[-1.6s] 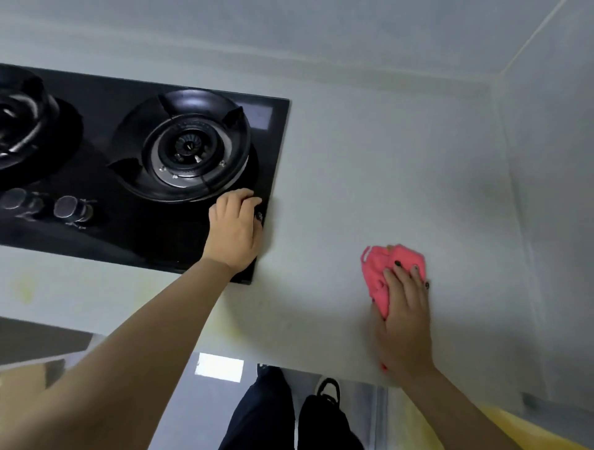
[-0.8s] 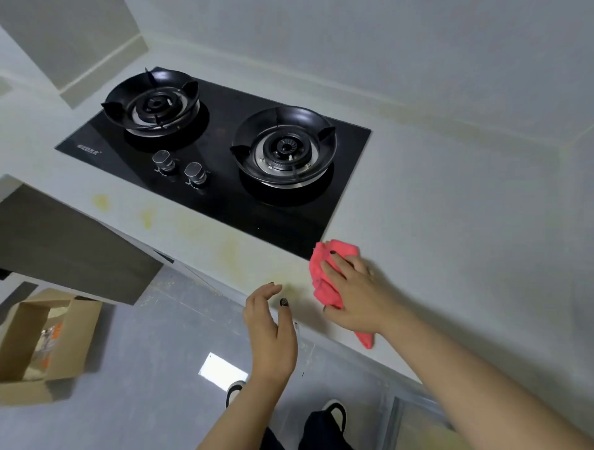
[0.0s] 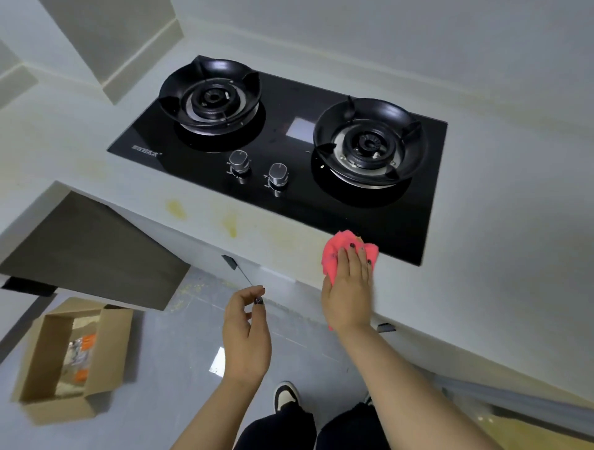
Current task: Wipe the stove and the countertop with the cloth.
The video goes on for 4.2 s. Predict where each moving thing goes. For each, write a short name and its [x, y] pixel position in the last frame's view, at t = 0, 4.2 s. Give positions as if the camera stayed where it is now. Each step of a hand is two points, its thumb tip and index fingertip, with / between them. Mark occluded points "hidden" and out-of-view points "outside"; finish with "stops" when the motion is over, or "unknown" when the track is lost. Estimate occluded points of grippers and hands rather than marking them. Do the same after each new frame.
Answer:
pink cleaning cloth: [347, 260] [263, 228]
left hand: [254, 303]/[264, 288] [232, 265]/[243, 260]
right hand: [328, 279]/[342, 252] [264, 243]/[261, 225]

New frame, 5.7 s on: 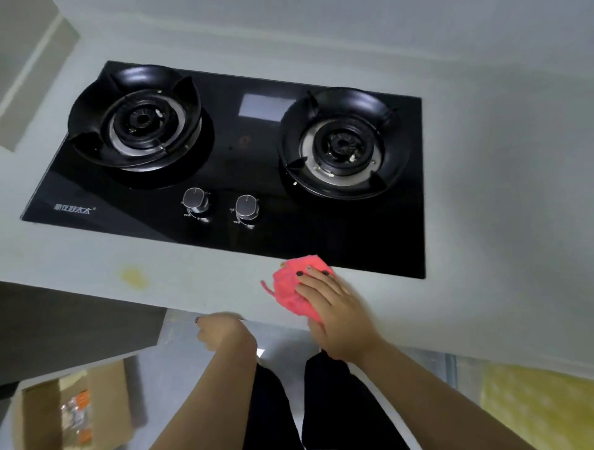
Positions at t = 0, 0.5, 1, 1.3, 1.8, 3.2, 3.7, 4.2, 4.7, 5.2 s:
pink cleaning cloth: [303, 287] [359, 294] [313, 288] [261, 281] [168, 263] [80, 260] [100, 255] outside [39, 180] [36, 142]
right hand: [313, 314]/[300, 290] [370, 321]/[351, 298] [322, 312]/[307, 288] [268, 307]/[259, 283] [168, 286]/[167, 263] [102, 293]/[79, 261] [126, 286]/[99, 260] [16, 196]/outside [54, 195]/[34, 177] [30, 159]/[30, 136]

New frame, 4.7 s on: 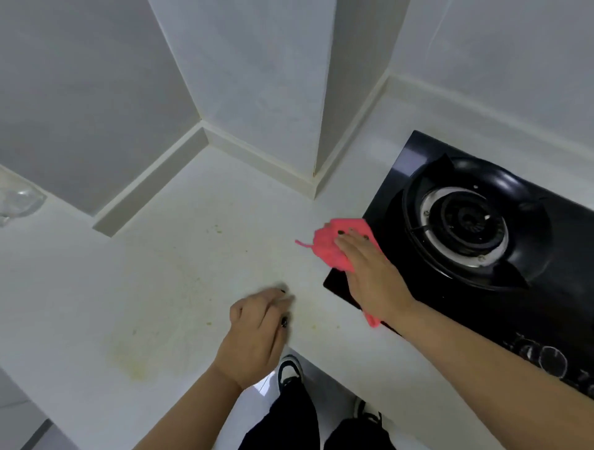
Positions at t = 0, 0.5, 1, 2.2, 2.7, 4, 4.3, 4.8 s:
pink cleaning cloth: [344, 247] [340, 198] [322, 217] [416, 379] [390, 356] [277, 261] [282, 225] [252, 204]
left hand: [281, 320]/[292, 302] [277, 315]/[282, 300] [272, 314]/[278, 296] [387, 387]/[363, 348] [373, 384]/[354, 347] [159, 397]/[162, 362] [96, 379]/[88, 347] [42, 331]/[14, 337]
right hand: [354, 269]/[341, 242] [329, 213]/[332, 187] [318, 235]/[312, 206] [423, 425]/[397, 363] [387, 410]/[370, 356] [261, 280]/[277, 253] [272, 238]/[275, 212] [248, 218]/[247, 199]

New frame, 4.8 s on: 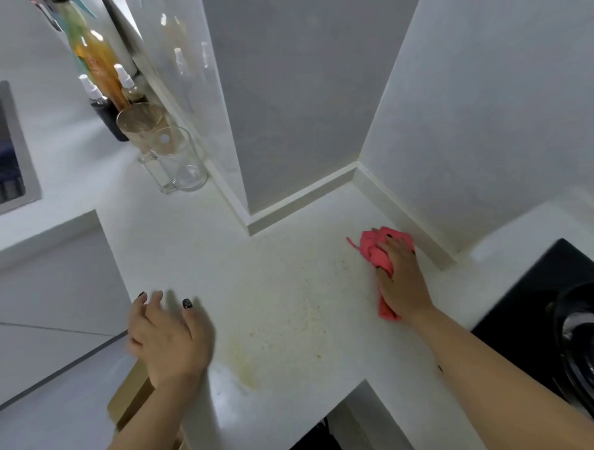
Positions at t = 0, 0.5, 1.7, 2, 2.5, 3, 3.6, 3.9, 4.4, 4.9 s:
pink cleaning cloth: [385, 254] [352, 257] [312, 222] [246, 267] [352, 224] [321, 253] [409, 265] [354, 254] [341, 265] [446, 278]
left hand: [191, 304]/[159, 296] [190, 303]/[161, 296] [193, 303]/[173, 294] stops
right hand: [381, 267]/[377, 245] [354, 274]/[346, 252] [301, 233]/[304, 212] [242, 290]/[237, 269] [347, 233]/[343, 218] [328, 262]/[313, 246] [401, 274]/[407, 258] [350, 270]/[342, 252] [345, 278]/[337, 253] [444, 302]/[441, 282]

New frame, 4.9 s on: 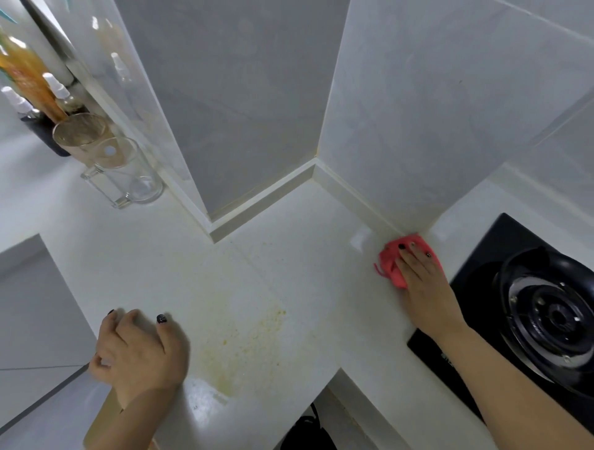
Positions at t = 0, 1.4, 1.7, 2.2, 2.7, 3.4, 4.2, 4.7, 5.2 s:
pink cleaning cloth: [407, 262] [207, 278] [199, 269] [315, 290] [290, 326] [453, 266] [401, 271] [388, 237] [359, 253]
left hand: [162, 320]/[135, 315] [154, 320]/[142, 312] [153, 320]/[139, 313] [135, 337]/[132, 317] [207, 395]/[221, 365] [328, 306]/[346, 294] [337, 274]/[346, 263] [337, 276]/[345, 265] [319, 281]/[327, 271]
right hand: [406, 284]/[403, 266] [211, 301]/[200, 276] [205, 284]/[190, 266] [320, 283]/[296, 263] [290, 348]/[279, 326] [473, 250]/[462, 247] [413, 287]/[402, 257] [396, 253]/[381, 238] [352, 289]/[349, 259]

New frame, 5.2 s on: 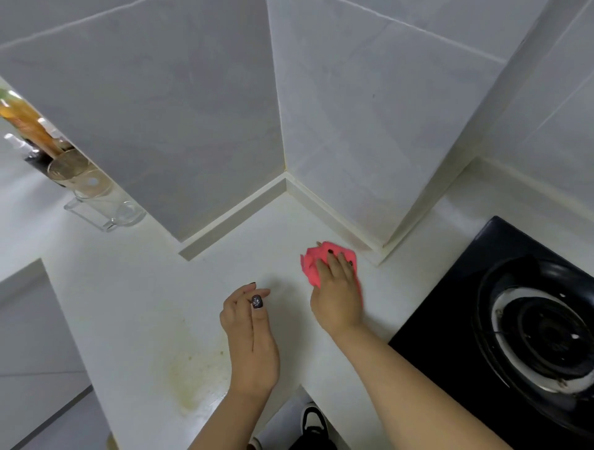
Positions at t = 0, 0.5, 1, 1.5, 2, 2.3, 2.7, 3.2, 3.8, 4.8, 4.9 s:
pink cleaning cloth: [329, 266] [310, 260] [288, 313] [229, 351] [94, 428] outside [135, 387] [186, 311] [181, 320] [92, 351] [111, 383]
left hand: [253, 302]/[271, 290] [153, 333]/[172, 321] [142, 408]/[134, 397] outside/[73, 449] outside outside outside/[19, 442] [50, 410]/[59, 395] [44, 396]/[62, 381] [32, 406]/[42, 391] [38, 403]/[50, 387]
right hand: [321, 303]/[319, 273] [310, 271]/[302, 258] [295, 328]/[278, 307] [227, 375]/[221, 344] outside/[90, 424] outside [140, 390]/[129, 351] [177, 328]/[183, 300] [179, 339]/[178, 311] [101, 360]/[87, 360] [121, 393]/[103, 394]

